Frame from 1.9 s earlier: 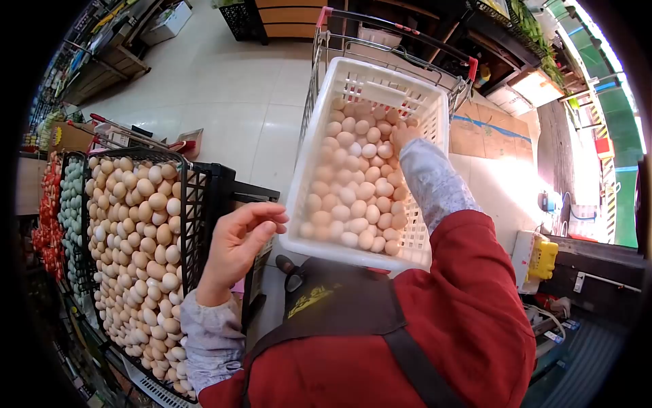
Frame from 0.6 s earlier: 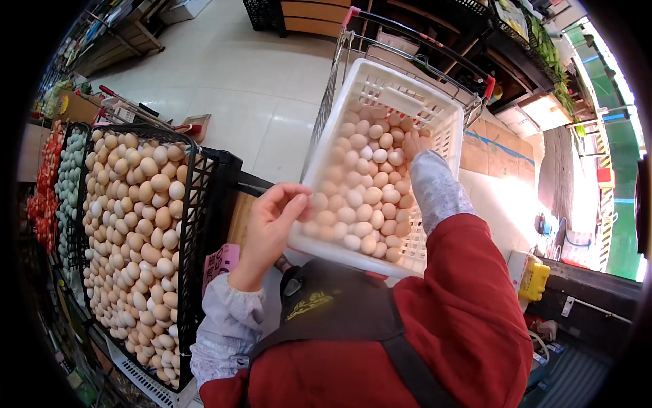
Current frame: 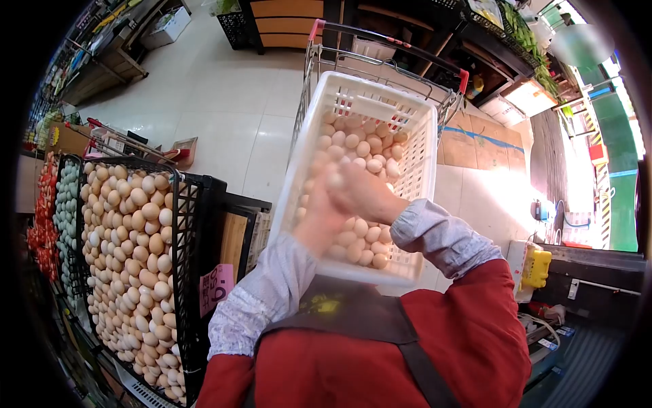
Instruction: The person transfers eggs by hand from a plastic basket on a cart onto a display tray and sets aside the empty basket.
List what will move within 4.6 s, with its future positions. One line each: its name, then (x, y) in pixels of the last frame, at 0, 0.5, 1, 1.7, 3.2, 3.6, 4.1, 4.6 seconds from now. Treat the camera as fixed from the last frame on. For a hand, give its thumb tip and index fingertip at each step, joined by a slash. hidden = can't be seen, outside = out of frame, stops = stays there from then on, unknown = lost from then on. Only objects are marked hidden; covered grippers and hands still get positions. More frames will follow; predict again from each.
pair of light brown eggs: (337, 182) (312, 194) (175, 304) (124, 364) (90, 310) (91, 319) (93, 315) hidden
handful of brown eggs: hidden hidden (353, 128) (348, 137) (81, 282) (85, 289) (80, 294) hidden
left hand: (324, 166)/(349, 166) (295, 168)/(319, 175) (156, 295)/(171, 287) (106, 350)/(112, 349) (91, 302)/(88, 300) (89, 317)/(89, 314) (96, 316)/(90, 315) (96, 315)/(92, 313)
right hand: (338, 193)/(341, 174) (347, 133)/(339, 117) (357, 138)/(353, 129) (354, 138)/(353, 124) (86, 284)/(83, 278) (92, 291)/(89, 285) (87, 290)/(82, 292) (81, 228)/(74, 217)

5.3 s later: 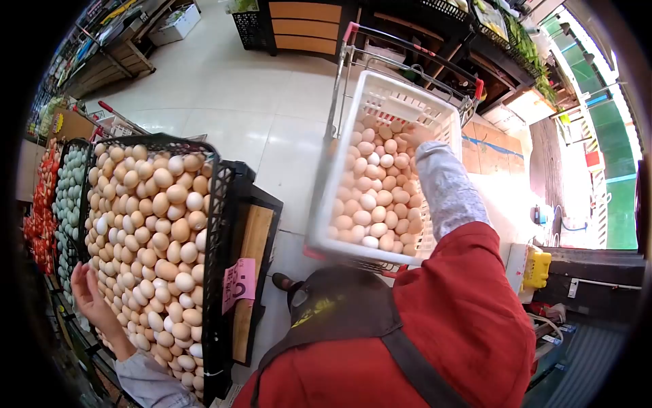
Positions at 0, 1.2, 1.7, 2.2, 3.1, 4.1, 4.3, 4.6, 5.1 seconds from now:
pair of light brown eggs: hidden (390, 142) (376, 130) (295, 184) (210, 303) (132, 376) (132, 371) (127, 364) (138, 390)
handful of brown eggs: hidden hidden hidden (386, 154) (367, 147) (393, 101) (228, 130) (119, 357) (133, 366)
left hand: (87, 275)/(81, 264) (382, 127)/(381, 137) (376, 109)/(385, 114) (282, 160)/(301, 154) (186, 293)/(200, 282) (128, 371)/(128, 375) (131, 367)/(130, 370) (131, 366)/(130, 366) (133, 386)/(131, 383)
right hand: (400, 136)/(408, 128) (392, 135)/(390, 132) (399, 115)/(389, 112) (386, 162)/(383, 153) (367, 158)/(362, 141) (384, 93)/(383, 86) (219, 134)/(223, 102) (127, 367)/(114, 349) (132, 369)/(130, 362)

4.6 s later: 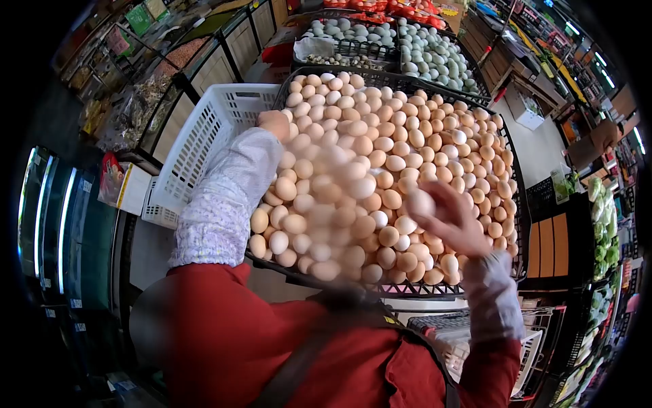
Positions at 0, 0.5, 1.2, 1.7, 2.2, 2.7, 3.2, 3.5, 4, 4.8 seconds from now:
pair of light brown eggs: (284, 125) (263, 147) (283, 136) hidden hidden hidden hidden hidden hidden hidden
handful of brown eggs: (423, 203) (295, 145) (309, 146) (348, 169) hidden hidden hidden hidden hidden hidden
single pale egg: hidden hidden hidden hidden hidden hidden (488, 367) (503, 369) (509, 371) (350, 357)
left hand: (284, 134)/(278, 128) (273, 141)/(274, 138) (282, 151)/(283, 146) (281, 148)/(281, 139) (491, 215)/(494, 211) (511, 373)/(514, 370) (504, 366)/(504, 364) (504, 374)/(511, 363) (504, 378)/(513, 368) (348, 370)/(359, 348)
right hand: (422, 222)/(423, 190) (292, 141)/(300, 140) (300, 154)/(307, 146) (347, 208)/(344, 187) (540, 362)/(539, 361) (488, 372)/(493, 367) (488, 366)/(488, 365) (508, 370)/(501, 369) (517, 370)/(507, 370) (446, 359)/(443, 355)

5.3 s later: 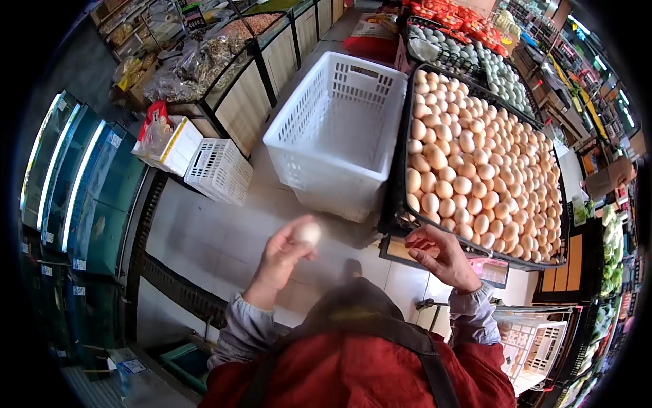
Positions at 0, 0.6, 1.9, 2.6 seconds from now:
single pale egg: (307, 234) (208, 157) (351, 83) hidden
left hand: (308, 243)/(308, 218) (203, 152)/(210, 153) (351, 83)/(354, 84) (350, 116)/(353, 117)
right hand: (413, 251)/(413, 242) (335, 129)/(339, 121) (318, 177)/(324, 201) (321, 169)/(323, 181)

